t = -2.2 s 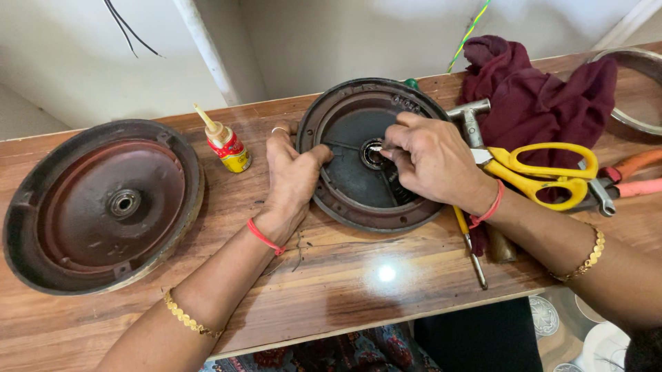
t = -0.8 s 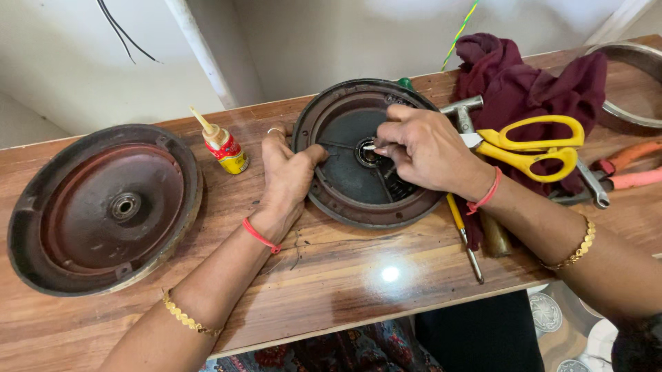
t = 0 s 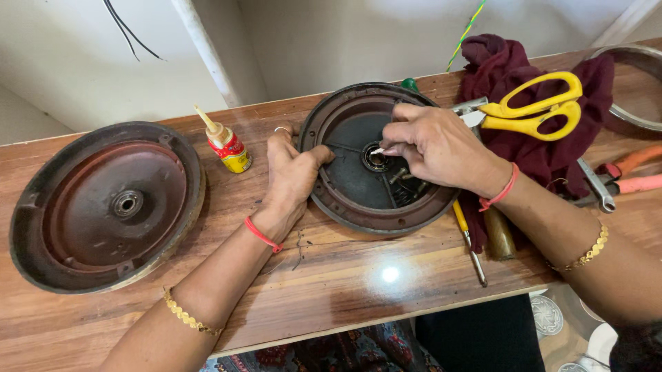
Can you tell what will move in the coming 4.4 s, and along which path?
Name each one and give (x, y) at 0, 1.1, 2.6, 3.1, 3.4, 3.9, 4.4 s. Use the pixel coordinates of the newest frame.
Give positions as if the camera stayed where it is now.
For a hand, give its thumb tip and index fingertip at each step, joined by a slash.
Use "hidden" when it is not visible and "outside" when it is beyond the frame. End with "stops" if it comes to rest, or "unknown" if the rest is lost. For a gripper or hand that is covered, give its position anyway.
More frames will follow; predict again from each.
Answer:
yellow-handled scissors: (484, 117) (475, 108) (492, 120) (502, 115) (508, 115) (503, 116) (500, 118)
left hand: (329, 153)/(314, 136) (329, 153)/(317, 140) (327, 155)/(308, 141) (367, 169)/(368, 149) (372, 170)/(371, 150) (378, 166)/(372, 148) (369, 163)/(366, 141)
right hand: (399, 152)/(392, 148) (401, 160)/(394, 158) (400, 137)/(397, 133) (408, 120)/(404, 113) stops

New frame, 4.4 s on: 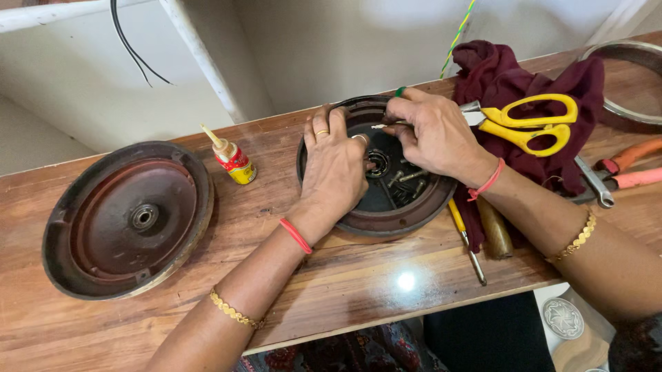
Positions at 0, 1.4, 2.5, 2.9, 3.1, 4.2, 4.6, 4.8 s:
yellow-handled scissors: (486, 120) (474, 127) (481, 129) (478, 148) (478, 132) (488, 150) (478, 135) (483, 158)
left hand: (364, 169)/(359, 148) (363, 196)/(358, 150) stops
right hand: (396, 129)/(393, 123) (387, 177)/(380, 168) (397, 168)/(385, 165) (389, 182)/(381, 173) (383, 171)/(379, 166) (391, 172)/(385, 170) (376, 173)/(378, 168) (382, 175)/(379, 169)

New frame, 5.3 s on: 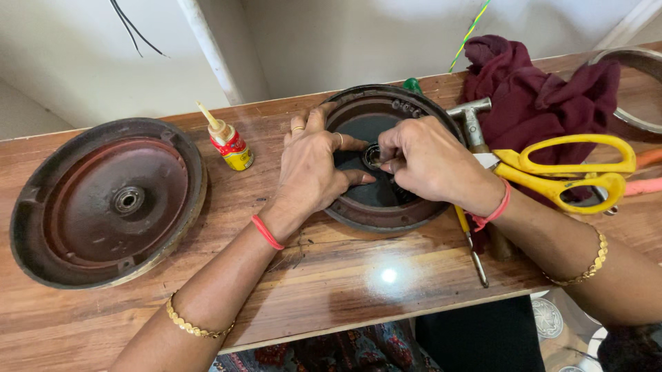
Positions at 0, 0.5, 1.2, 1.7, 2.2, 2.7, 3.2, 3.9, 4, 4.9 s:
yellow-handled scissors: (501, 162) (513, 140) (493, 148) (496, 129) (502, 126) (490, 158) (502, 158) (500, 109) (499, 113) (506, 123)
left hand: (367, 187)/(366, 145) (366, 186)/(367, 145) (364, 187)/(364, 146) (366, 186)/(363, 145) (365, 187)/(364, 146) (358, 179)/(364, 144) (367, 185)/(365, 146) (362, 184)/(363, 144) (360, 182)/(362, 139) (353, 172)/(356, 131)
right hand: (397, 166)/(388, 161) (391, 150)/(395, 141) (392, 170)/(381, 161) (399, 166)/(393, 162) (403, 164)/(396, 159) (383, 174)/(383, 169) (394, 164)/(383, 161) (408, 162)/(394, 160) (409, 173)/(397, 168) (406, 153)/(393, 147)

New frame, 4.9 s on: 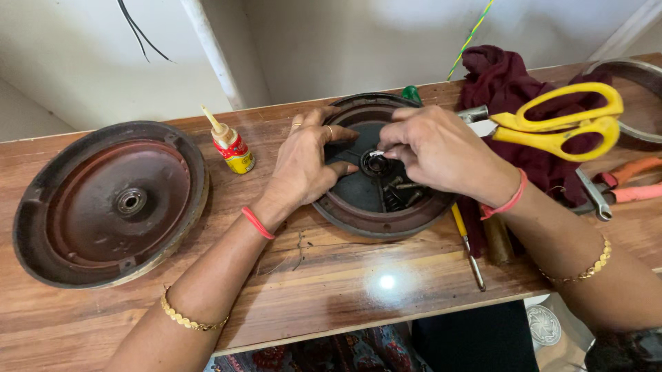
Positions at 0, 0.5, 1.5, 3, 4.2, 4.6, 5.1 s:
yellow-handled scissors: (498, 127) (487, 132) (489, 120) (481, 143) (620, 141) outside (570, 133)
maroon cloth: (528, 103) (528, 103) (528, 103) (528, 103) (525, 153) (520, 151) (539, 143)
left hand: (352, 174)/(355, 134) (351, 172)/(354, 135) (351, 172)/(352, 138) (349, 172)/(352, 141) (358, 177)/(353, 140) (357, 172)/(346, 114) (334, 145)/(317, 135)
right hand: (403, 155)/(390, 149) (397, 176)/(378, 156) (400, 172)/(394, 165) (377, 163)/(377, 156) (506, 123)/(515, 120) (502, 124)/(525, 109) (453, 80)/(471, 66)

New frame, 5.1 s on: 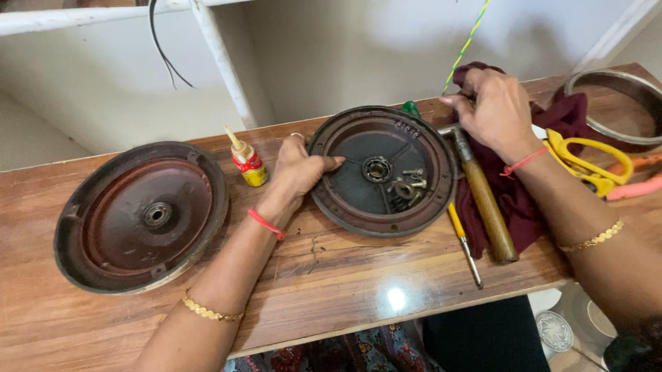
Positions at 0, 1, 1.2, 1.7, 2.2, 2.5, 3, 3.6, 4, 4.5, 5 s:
round fan motor cover with black ribbed centre: (378, 169) (366, 156) (368, 158) (371, 161) (371, 165) (374, 167) (371, 172) stops
bunch of screws and washers: (408, 188) (408, 188) (408, 188) (408, 188) (408, 188) (408, 188) (408, 188) (395, 189) (389, 182) stops
left hand: (338, 161)/(322, 152) (321, 148)/(304, 124) (323, 150)/(306, 126) (327, 153)/(309, 128) (325, 155)/(310, 132) (328, 157)/(312, 134) (324, 160)/(305, 140) (337, 157)/(328, 131) (350, 164)/(358, 146) (353, 165)/(363, 145) (355, 168)/(367, 153)
right hand: (443, 97)/(458, 85) (419, 166)/(395, 152) (411, 178)/(388, 165) (387, 180)/(371, 170) (402, 183)/(372, 176) (403, 180)/(375, 175) (402, 189)/(403, 165) (389, 209)/(389, 184) (392, 208)/(383, 190) (393, 207)/(386, 185) (393, 209)/(387, 191)

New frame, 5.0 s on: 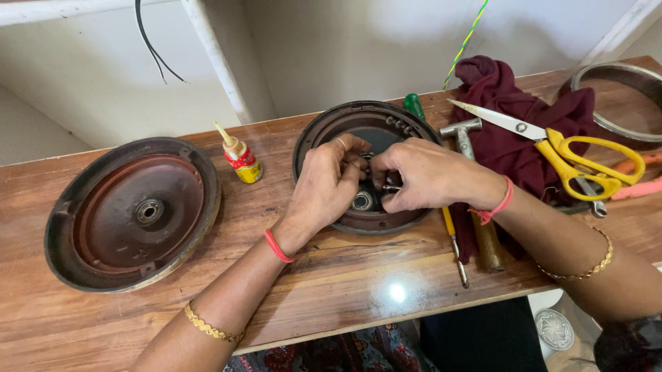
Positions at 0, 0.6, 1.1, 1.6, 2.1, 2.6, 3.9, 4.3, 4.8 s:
bunch of screws and washers: (389, 182) (389, 178) (400, 184) (423, 174) (393, 172) (361, 170) (346, 174) (345, 175) (350, 174)
left hand: (352, 163)/(364, 147) (375, 204)/(377, 172) (370, 197)/(380, 167) (366, 179)/(370, 142) (347, 127)/(381, 143) (351, 130)/(362, 144) (341, 129)/(363, 156) stops
right hand: (391, 205)/(385, 186) (394, 200)/(390, 179) (399, 199)/(395, 180) (399, 196)/(391, 180) (368, 183)/(358, 165) (404, 192)/(402, 173) (405, 194)/(403, 186) (406, 195)/(406, 185) (402, 178)/(401, 167)

